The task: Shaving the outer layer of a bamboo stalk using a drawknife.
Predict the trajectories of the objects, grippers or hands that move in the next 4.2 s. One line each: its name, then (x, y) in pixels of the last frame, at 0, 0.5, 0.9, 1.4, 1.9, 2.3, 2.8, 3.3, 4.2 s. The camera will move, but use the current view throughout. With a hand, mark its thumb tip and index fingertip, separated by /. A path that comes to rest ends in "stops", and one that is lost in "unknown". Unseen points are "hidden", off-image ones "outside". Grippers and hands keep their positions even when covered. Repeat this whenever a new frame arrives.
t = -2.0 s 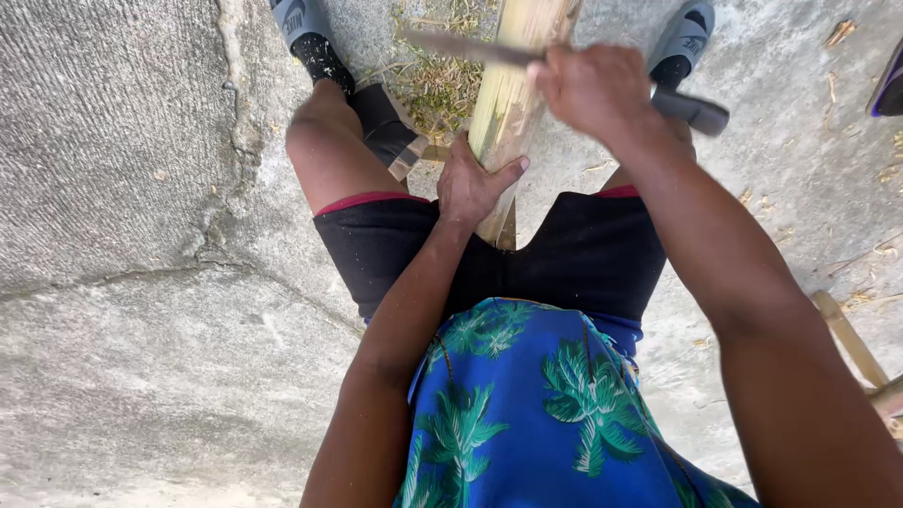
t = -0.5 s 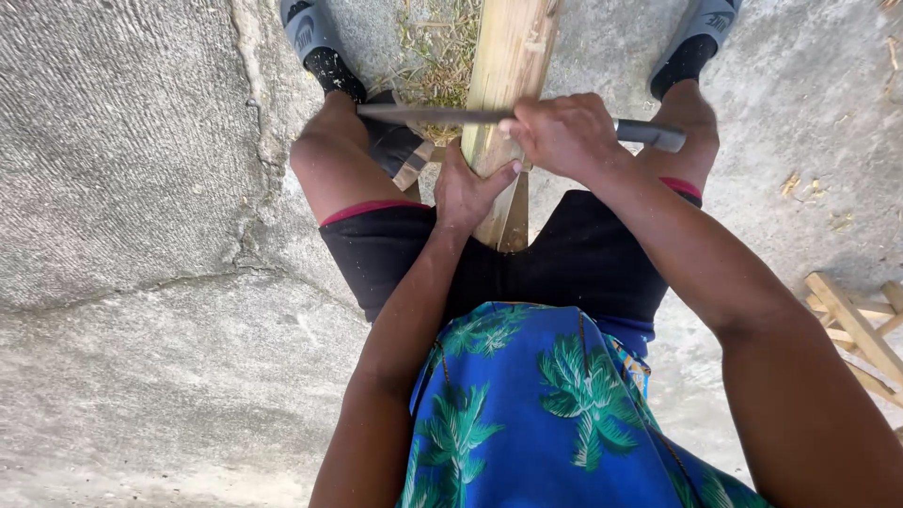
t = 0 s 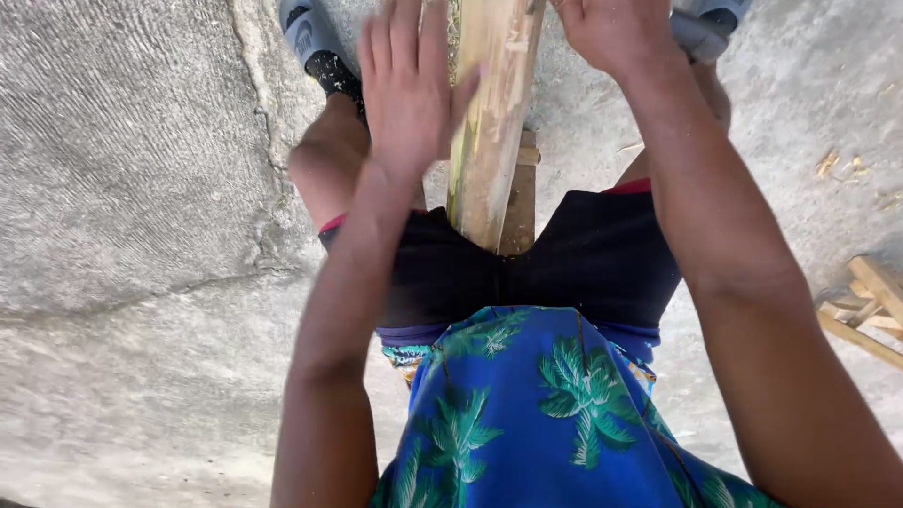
long knife with black handle: (529, 64) outside (517, 157) (533, 120) (535, 133) (533, 111) (542, 74) (550, 25) (545, 96)
left hand: (476, 66)/outside outside (473, 156)/(440, 153) (491, 123)/(455, 115) (491, 128)/(457, 125) (489, 105)/(451, 103) (497, 72)/(455, 64) (492, 25)/(459, 8) (495, 101)/(456, 97)

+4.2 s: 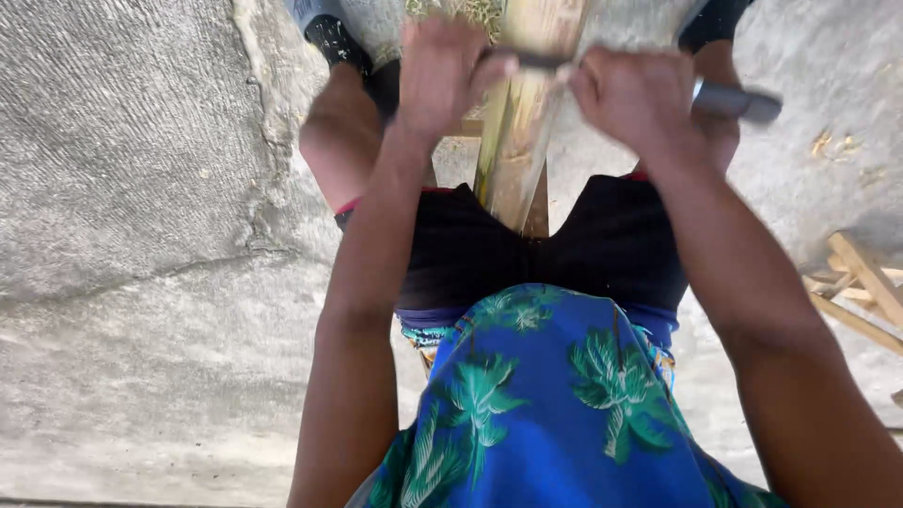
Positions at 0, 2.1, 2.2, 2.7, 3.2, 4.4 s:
long knife with black handle: (571, 68) (551, 22) (541, 65) outside (550, 4) (537, 77)
left hand: (520, 70)/(477, 65) (518, 18)/(464, 12) (503, 75)/(459, 70) outside (512, 5)/outside (507, 84)/(457, 81)
right hand: (573, 73)/(597, 87) (545, 37)/(569, 50) (535, 77)/(558, 93) outside/(576, 27) (544, 21)/(565, 28) (530, 91)/(555, 101)

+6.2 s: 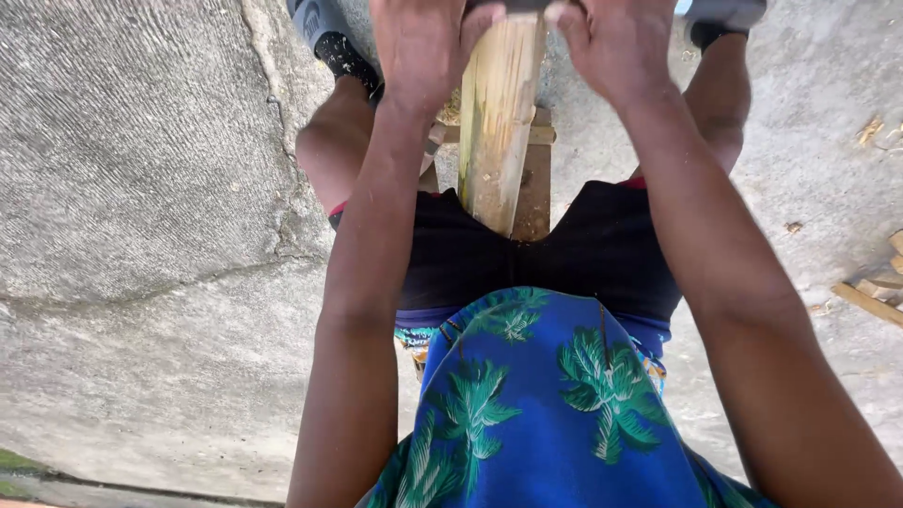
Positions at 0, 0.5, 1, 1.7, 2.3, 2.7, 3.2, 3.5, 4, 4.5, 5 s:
long knife with black handle: (543, 4) (527, 185) (559, 21) (560, 1) (536, 169) (537, 156) (540, 133) (537, 87) (535, 108) (530, 89) (531, 127)
left hand: (499, 11)/(465, 2) (486, 193)/(456, 194) (505, 17)/(473, 20) (512, 9)/outside (479, 175)/(450, 173) (442, 141)/(436, 139) (463, 130)/(431, 117) (442, 65)/(427, 73) (428, 84)/(423, 92) (433, 92)/(418, 84) (429, 120)/(417, 120)
right hand: (561, 23)/(576, 21) (526, 194)/(545, 193) (576, 39)/(596, 47) (577, 15)/(595, 17) (540, 188)/(563, 164) (585, 154)/(615, 158) (601, 111)/(626, 129) (604, 72)/(628, 94) (604, 100)/(618, 107) (599, 109)/(605, 96) (599, 122)/(610, 124)

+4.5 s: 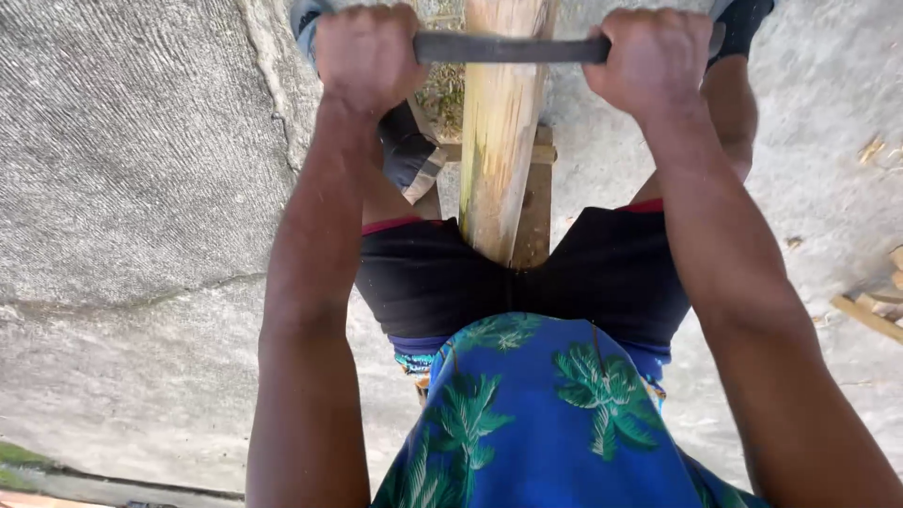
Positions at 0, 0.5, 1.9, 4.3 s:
long knife with black handle: (519, 49) (520, 90) (514, 73) outside
left hand: (419, 52)/(404, 43) (416, 81)/(404, 81) (409, 68)/(401, 70) unknown
right hand: (590, 72)/(596, 58) (590, 86)/(601, 88) (592, 69)/(602, 68) outside

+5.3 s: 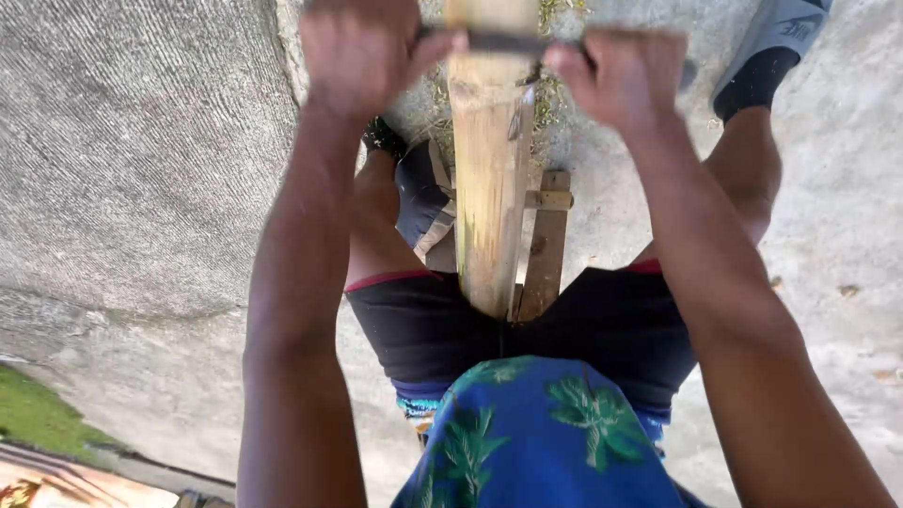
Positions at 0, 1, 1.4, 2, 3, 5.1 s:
long knife with black handle: (505, 42) (498, 46) (497, 35) (498, 19) (501, 45) (501, 85)
left hand: (459, 63)/(401, 56) (440, 70)/(388, 63) (434, 66)/(378, 64) unknown
right hand: (554, 72)/(605, 87) (550, 64)/(597, 76) (553, 64)/(602, 66) (542, 37)/(595, 59) (545, 65)/(577, 92) (552, 95)/(592, 115)

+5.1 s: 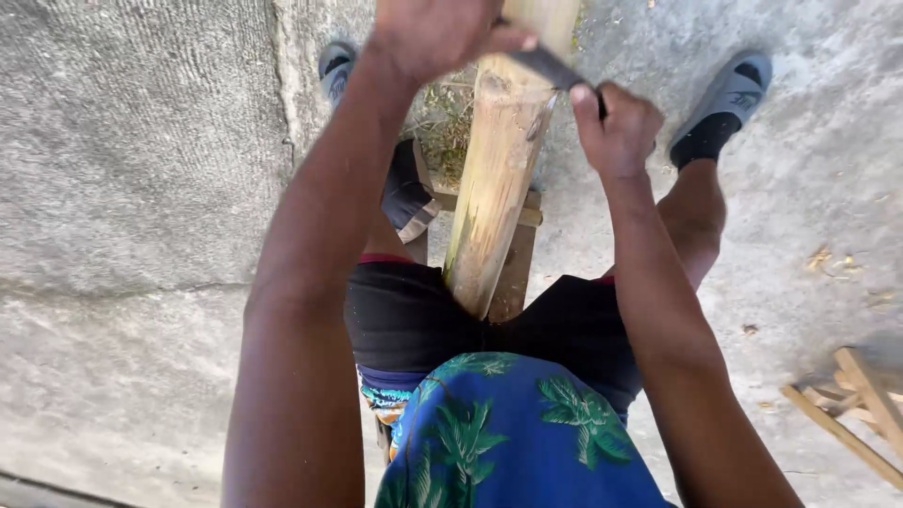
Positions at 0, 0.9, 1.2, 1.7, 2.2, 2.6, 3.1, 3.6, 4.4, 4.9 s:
long knife with black handle: (543, 63) (565, 101) (563, 135) (543, 248) (575, 180) (589, 138) (587, 141) (575, 144) (574, 139) (579, 94)
left hand: (524, 41)/(474, 19) (529, 105)/(494, 65) (524, 141)/(490, 116) (469, 227)/(464, 222) (501, 141)/(490, 142) (505, 124)/(497, 116) (501, 117)/(494, 117) (494, 111)/(487, 105) (492, 109)/(483, 106) unknown
right hand: (578, 87)/(602, 116) (611, 118)/(656, 139) (604, 150)/(649, 168) (582, 269)/(595, 249) (641, 190)/(668, 212) (676, 157)/(697, 175) (681, 167)/(696, 176) (657, 163)/(672, 169) (647, 164)/(659, 169) (662, 122)/(672, 127)

